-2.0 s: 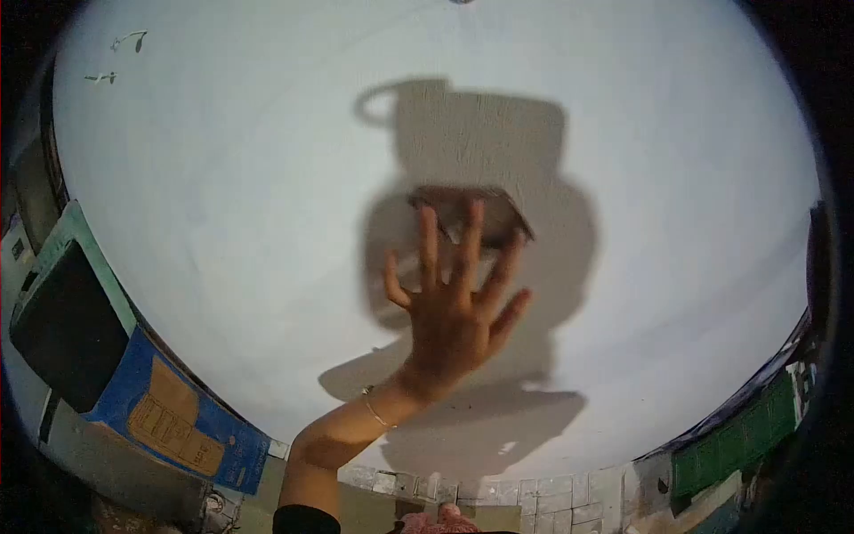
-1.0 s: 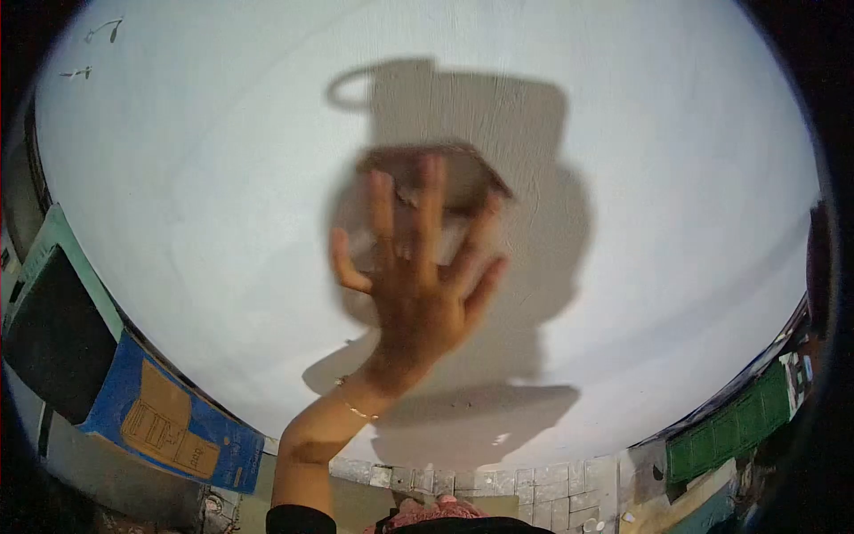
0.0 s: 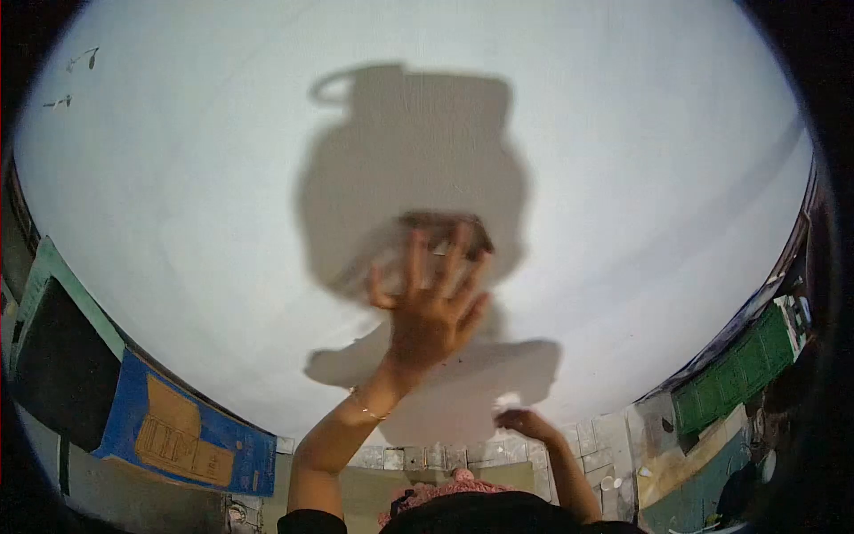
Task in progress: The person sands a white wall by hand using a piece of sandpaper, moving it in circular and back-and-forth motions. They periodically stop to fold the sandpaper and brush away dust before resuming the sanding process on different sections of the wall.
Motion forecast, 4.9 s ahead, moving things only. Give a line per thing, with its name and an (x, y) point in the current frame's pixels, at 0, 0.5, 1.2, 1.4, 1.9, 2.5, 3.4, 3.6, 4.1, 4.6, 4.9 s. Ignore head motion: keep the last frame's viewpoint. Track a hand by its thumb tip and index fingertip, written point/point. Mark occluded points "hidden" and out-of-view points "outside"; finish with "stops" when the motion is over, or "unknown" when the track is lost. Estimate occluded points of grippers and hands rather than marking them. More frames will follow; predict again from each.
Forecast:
folded piece of sandpaper: (447, 235) (429, 231) (472, 249) (497, 137) (539, 180) (505, 161) (656, 220) (638, 224) (610, 202) (614, 233) (675, 226)
left hand: (476, 290)/(472, 247) (442, 277)/(426, 233) (483, 303)/(464, 248) (514, 221)/(492, 145) (444, 246)/(424, 190) (406, 161)/(379, 102) (438, 260)/(419, 213) (442, 262)/(426, 215) (502, 261)/(473, 215) (543, 280)/(507, 243) (536, 302)/(498, 271)
right hand: (506, 434)/(500, 429) (443, 312)/(447, 262) (452, 324)/(475, 261) (470, 242)/(501, 166) (499, 254)/(522, 191) (478, 238)/(482, 195) (615, 260)/(636, 226) (602, 264)/(622, 230) (572, 253)/(594, 212) (591, 277)/(605, 238) (626, 277)/(645, 239)

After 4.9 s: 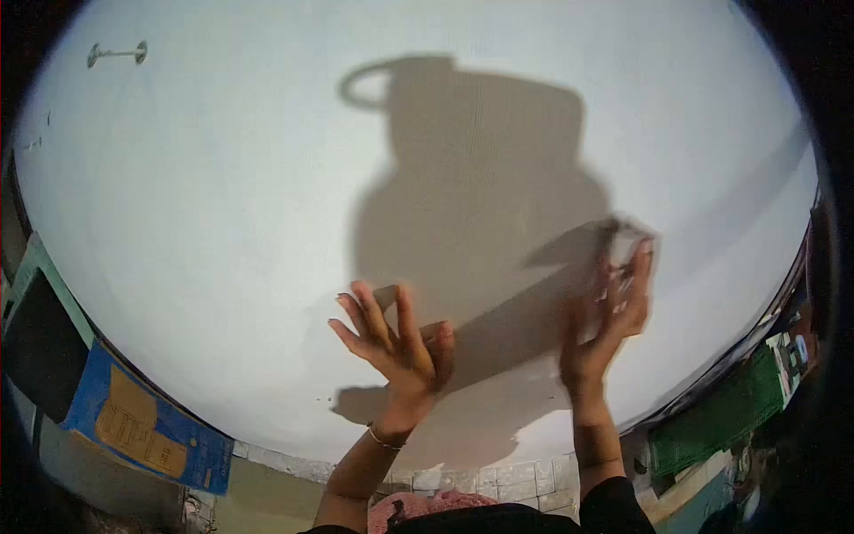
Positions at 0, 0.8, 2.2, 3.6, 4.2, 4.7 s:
folded piece of sandpaper: (628, 248) (565, 295) hidden hidden hidden hidden
left hand: (441, 325)/(388, 285) (470, 319)/(425, 280) unknown
right hand: (560, 307)/(586, 262) (530, 341)/(559, 298) unknown

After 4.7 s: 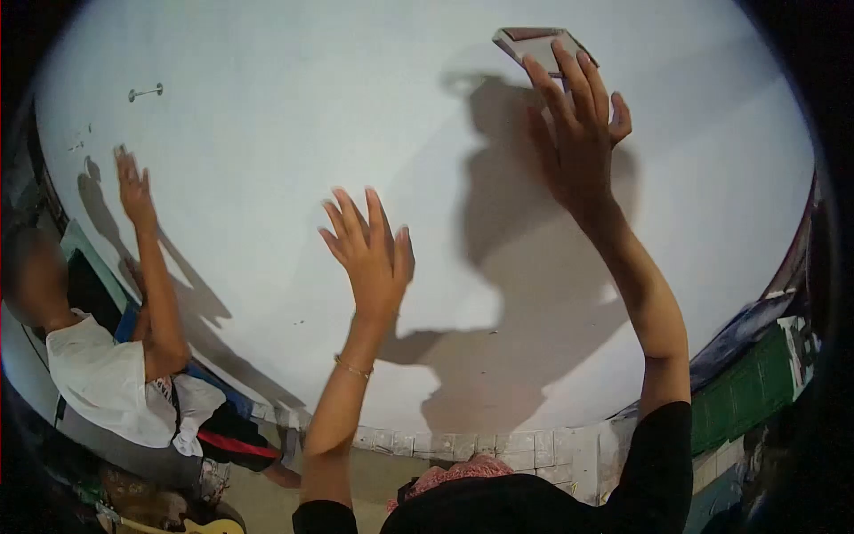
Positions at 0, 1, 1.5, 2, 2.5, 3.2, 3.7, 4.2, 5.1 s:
folded piece of sandpaper: (544, 51) (615, 134) (543, 190) (501, 196) (586, 169) (611, 176) (645, 202) (571, 214) (644, 121)
left hand: (405, 231)/(371, 192) (436, 176)/(409, 134) (430, 183)/(405, 142) (423, 186)/(399, 146) (420, 190)/(398, 152) (408, 190)/(372, 154) (510, 191)/(486, 153) (498, 200)/(477, 161) (514, 144)/(492, 100)
right hand: (508, 138)/(505, 92) (537, 190)/(574, 148) (513, 237)/(523, 204) (495, 238)/(499, 203) (527, 215)/(552, 180) (571, 218)/(589, 187) (597, 243)/(619, 211) (565, 251)/(576, 216) (601, 171)/(619, 134)

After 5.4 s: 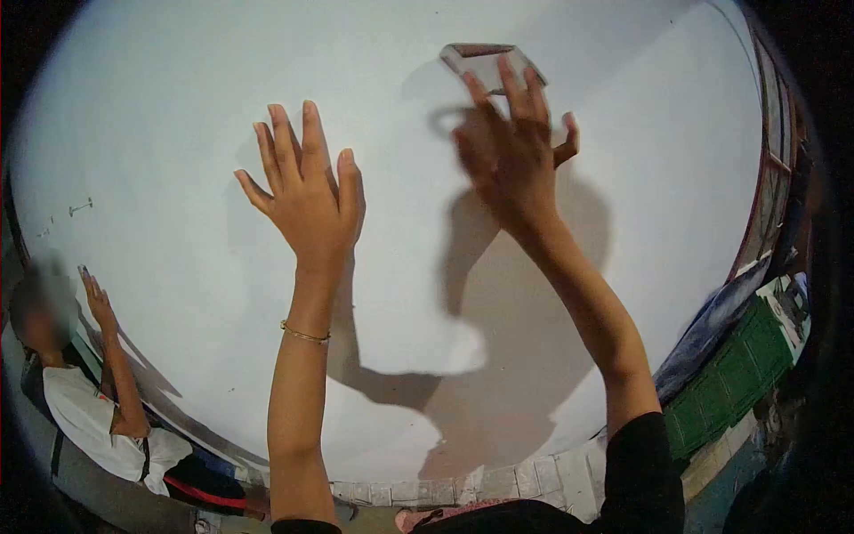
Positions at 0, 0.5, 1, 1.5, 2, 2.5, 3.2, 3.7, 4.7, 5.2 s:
folded piece of sandpaper: (491, 68) (476, 157) (493, 185) (292, 237) (312, 215) (315, 324) (272, 211) (290, 227) (272, 300) (298, 285)
left hand: (347, 152)/(313, 106) (327, 186)/(289, 146) (288, 272)/(259, 240) (237, 283)/(216, 254) (236, 293)/(212, 265) (229, 306)/(205, 281) (230, 308)/(206, 286) (228, 314)/(207, 289) (191, 355)/(190, 342) (173, 310)/(183, 306)
right hand: (457, 143)/(467, 90) (462, 215)/(468, 165) (454, 244)/(470, 200) (304, 276)/(286, 239) (290, 275)/(283, 237) (308, 359)/(307, 328) (252, 274)/(249, 233) (270, 286)/(268, 248) (282, 333)/(266, 302) (296, 330)/(281, 301)

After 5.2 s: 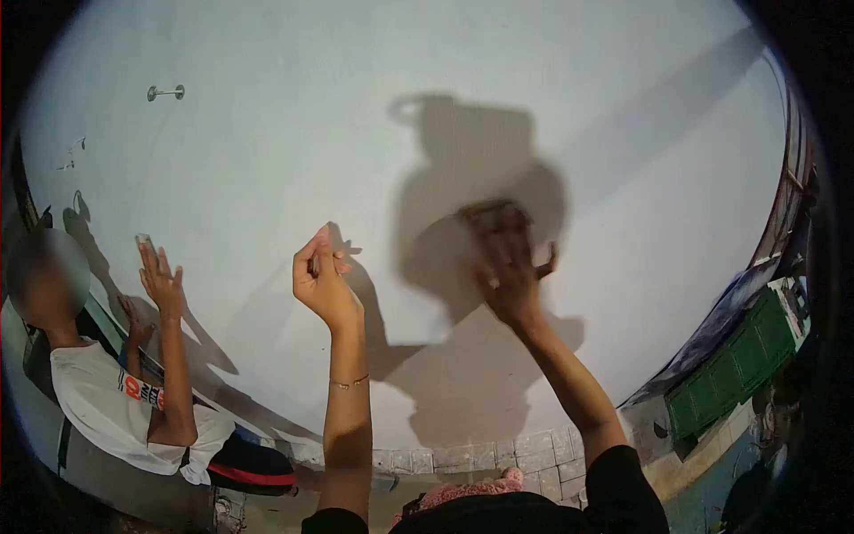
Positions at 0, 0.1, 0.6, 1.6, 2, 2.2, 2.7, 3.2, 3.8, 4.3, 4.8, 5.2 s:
folded piece of sandpaper: (495, 218) (548, 202) (471, 231) (518, 257) (558, 261) (631, 238) (643, 192) (701, 162) (666, 176) (686, 57) (619, 65) (590, 68)
left hand: (308, 242)/(321, 237) (286, 244)/(315, 260) (295, 253)/(288, 219) (373, 240)/(340, 211) (422, 305)/(390, 289) (472, 283)/(440, 267) (540, 294)/(521, 277) (539, 306)/(517, 287) (552, 298)/(528, 278) (582, 102)/(570, 56) (574, 103)/(557, 59) (538, 80)/(527, 34)
right hand: (477, 268)/(477, 233) (503, 248)/(523, 212) (464, 268)/(478, 229) (519, 289)/(529, 261) (537, 297)/(548, 268) (596, 273)/(614, 245) (631, 229)/(640, 196) (661, 194)/(680, 168) (653, 212)/(662, 184) (658, 89)/(678, 56) (610, 114)/(617, 66) (587, 122)/(593, 68)

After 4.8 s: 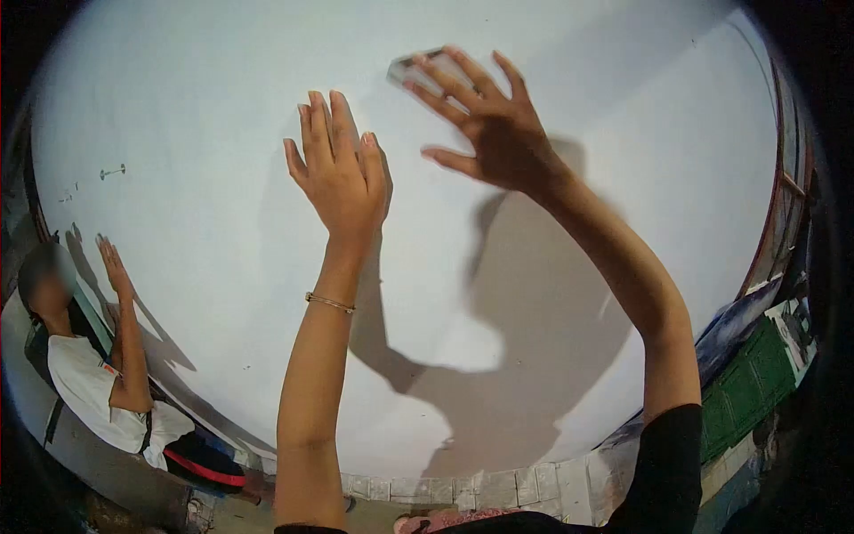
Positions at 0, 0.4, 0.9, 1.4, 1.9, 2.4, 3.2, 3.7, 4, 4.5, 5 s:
folded piece of sandpaper: (427, 71) (390, 88) (340, 29) (288, 74) (330, 58) (291, 154) (323, 56) (261, 124) (281, 74) (273, 108) (277, 68)
left hand: (369, 138)/(338, 97) (324, 126)/(301, 85) (251, 113)/(227, 75) (240, 130)/(218, 95) (233, 140)/(213, 105) (232, 147)/(212, 112) (230, 149)/(209, 115) (225, 157)/(206, 123) (225, 159)/(207, 124) (236, 179)/(210, 143) unknown
right hand: (431, 135)/(416, 74) (405, 152)/(385, 89) (310, 106)/(309, 47) (299, 118)/(284, 68) (340, 107)/(318, 76) (305, 179)/(302, 163) (308, 121)/(305, 72) (273, 165)/(261, 118) (281, 139)/(276, 88) (288, 153)/(267, 112) (288, 136)/(267, 94)

